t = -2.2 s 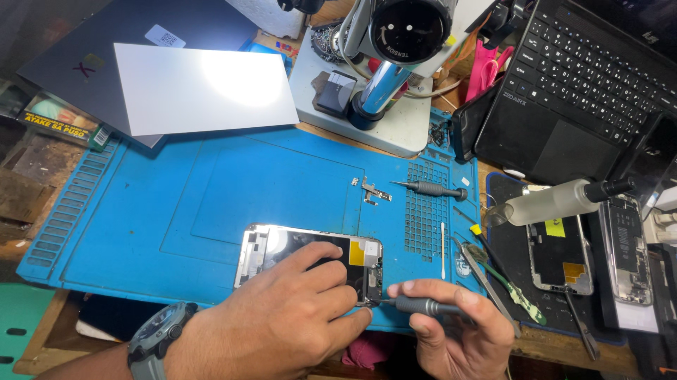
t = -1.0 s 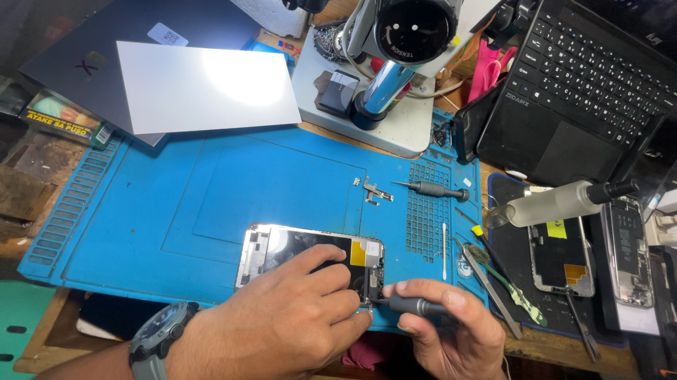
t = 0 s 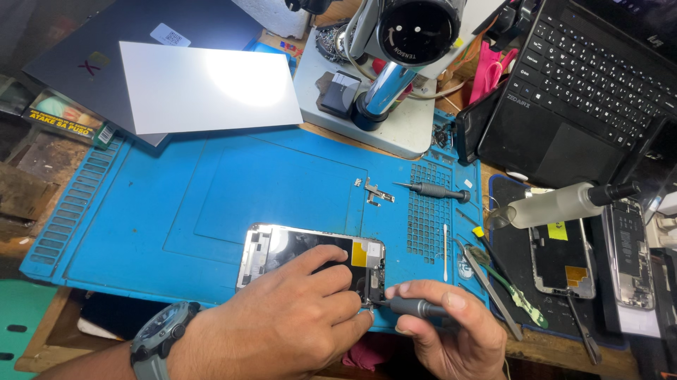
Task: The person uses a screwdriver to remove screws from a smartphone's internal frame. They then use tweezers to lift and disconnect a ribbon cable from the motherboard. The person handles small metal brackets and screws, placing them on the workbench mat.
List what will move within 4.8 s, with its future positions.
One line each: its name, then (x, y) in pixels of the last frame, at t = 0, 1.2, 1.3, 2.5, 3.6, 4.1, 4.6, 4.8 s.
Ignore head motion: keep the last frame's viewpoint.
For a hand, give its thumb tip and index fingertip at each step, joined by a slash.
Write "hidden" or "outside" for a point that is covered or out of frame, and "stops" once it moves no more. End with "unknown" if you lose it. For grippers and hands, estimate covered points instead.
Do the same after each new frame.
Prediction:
gray precision screwdriver: (415, 307) (411, 309) (412, 308) (405, 308) (403, 305) stops
right hand: (404, 323)/(455, 294) (391, 326)/(442, 294) (390, 327)/(447, 295) (371, 339)/(425, 296) (392, 321)/(429, 292) (383, 335)/(427, 304) (378, 334)/(422, 302) (399, 322)/(427, 289)

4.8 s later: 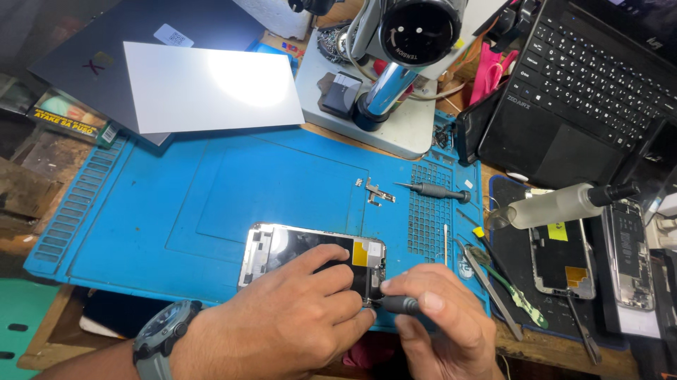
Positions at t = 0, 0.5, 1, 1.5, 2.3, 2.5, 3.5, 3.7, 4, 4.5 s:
phone display assembly: (312, 264) (312, 263) (312, 265) (314, 267) (327, 271) (327, 269) (327, 271) (326, 271) (327, 272) (334, 275)
gray precision screwdriver: (400, 305) (414, 303) (407, 302) (446, 305) (427, 324) (426, 321) (422, 314) (415, 317) (411, 316) (456, 300)
left hand: (350, 341)/(360, 322) (350, 337)/(357, 321) (352, 339)/(357, 323) (350, 347)/(385, 298) (327, 315)/(351, 210) (327, 313)/(345, 204) (327, 313)/(350, 208) (326, 315)/(351, 211) (328, 313)/(351, 209) (331, 322)/(352, 216)
right hand: (399, 321)/(427, 288) (414, 318)/(454, 289) (403, 311)/(443, 283) (445, 317)/(516, 291) (433, 333)/(470, 314) (429, 329)/(464, 308) (425, 328)/(464, 312) (413, 325)/(452, 319) (408, 322)/(445, 316) (429, 295)/(468, 274)

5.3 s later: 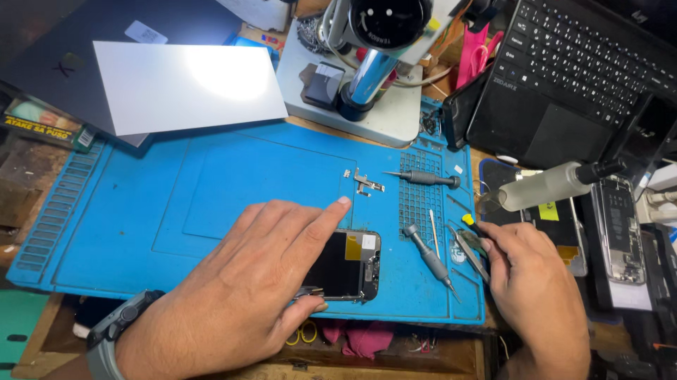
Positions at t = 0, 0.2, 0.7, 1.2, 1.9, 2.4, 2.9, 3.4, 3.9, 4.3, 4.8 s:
black screwdriver with yellow cap: (478, 231) (485, 246) (486, 241) (407, 305) (391, 304) (380, 306) (381, 309) (381, 309) (381, 312) (550, 293) (510, 244)
right hand: (486, 245)/(484, 224) (499, 230)/(504, 224) (497, 226)/(503, 217) (426, 318)/(456, 285) (407, 316)/(451, 297) (402, 323)/(426, 306) (394, 321)/(416, 307) (386, 323)/(411, 308) (376, 327)/(412, 313) (515, 281)/(634, 283) (506, 246)/(525, 215)

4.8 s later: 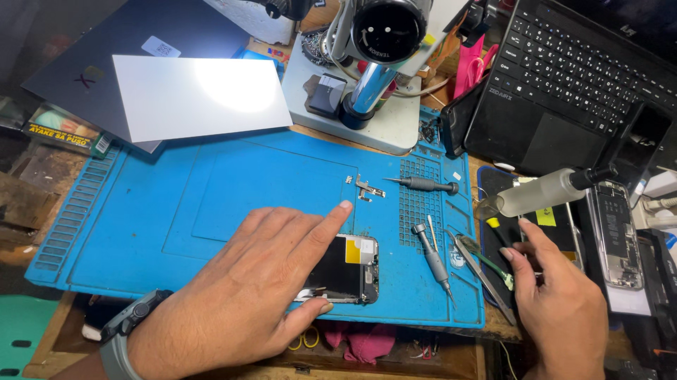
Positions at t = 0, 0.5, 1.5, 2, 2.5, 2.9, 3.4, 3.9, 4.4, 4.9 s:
phone display assembly: (317, 269) (314, 265) (311, 265) (312, 269) (297, 262) (244, 180) (347, 200) (394, 211) (373, 209) (371, 220)
open phone body with battery: (615, 236) (615, 236) (620, 239) (641, 233) (633, 260) (368, 271) (341, 266) stops
left hand: (321, 306)/(336, 203) (318, 312)/(330, 202) (317, 311)/(329, 201) (317, 308)/(334, 195) (304, 305)/(318, 173) (259, 223)/(221, 75) (341, 219)/(400, 195) (410, 258)/(452, 234) (355, 247)/(365, 139) (337, 228)/(355, 216)
right hand: (506, 251)/(525, 220) (622, 265)/outside (599, 230)/(654, 212) (630, 220)/outside (592, 297)/(667, 245) (359, 308)/(366, 245) (430, 257)/(446, 209) (424, 231)/(423, 209) (434, 222)/(437, 207) (419, 228)/(432, 208)

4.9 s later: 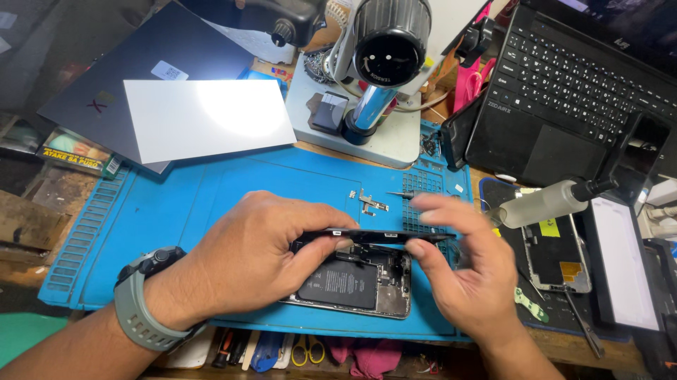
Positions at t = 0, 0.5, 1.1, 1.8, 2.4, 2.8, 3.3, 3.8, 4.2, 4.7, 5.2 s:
phone display assembly: (370, 236) (360, 226) (364, 225) (360, 226) (364, 228) (361, 229) (365, 230) stops
right hand: (417, 243)/(429, 223) (362, 314)/(379, 254) (359, 322)/(368, 261) (366, 315)/(367, 260) (364, 310)/(364, 262) (372, 307)/(366, 257) (369, 308)/(366, 258) (392, 328)/(420, 275) (379, 346)/(410, 265) (377, 353)/(400, 265) (376, 354)/(405, 265)

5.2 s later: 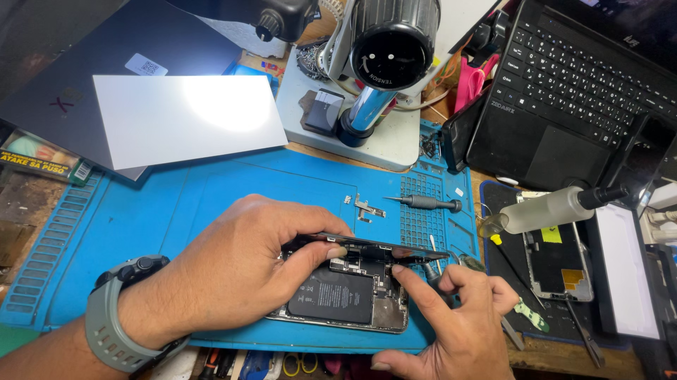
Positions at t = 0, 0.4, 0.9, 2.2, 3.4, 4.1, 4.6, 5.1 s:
left hand: (328, 249)/(348, 241) (329, 250)/(349, 243) (331, 247)/(345, 239) (332, 244)/(341, 228) (328, 247)/(338, 233) stops
right hand: (373, 367)/(404, 273) (374, 370)/(399, 276) outside/(401, 277) outside/(402, 277) (378, 379)/(397, 277) (378, 352)/(410, 276) (377, 356)/(408, 270) (342, 376)/(369, 278)

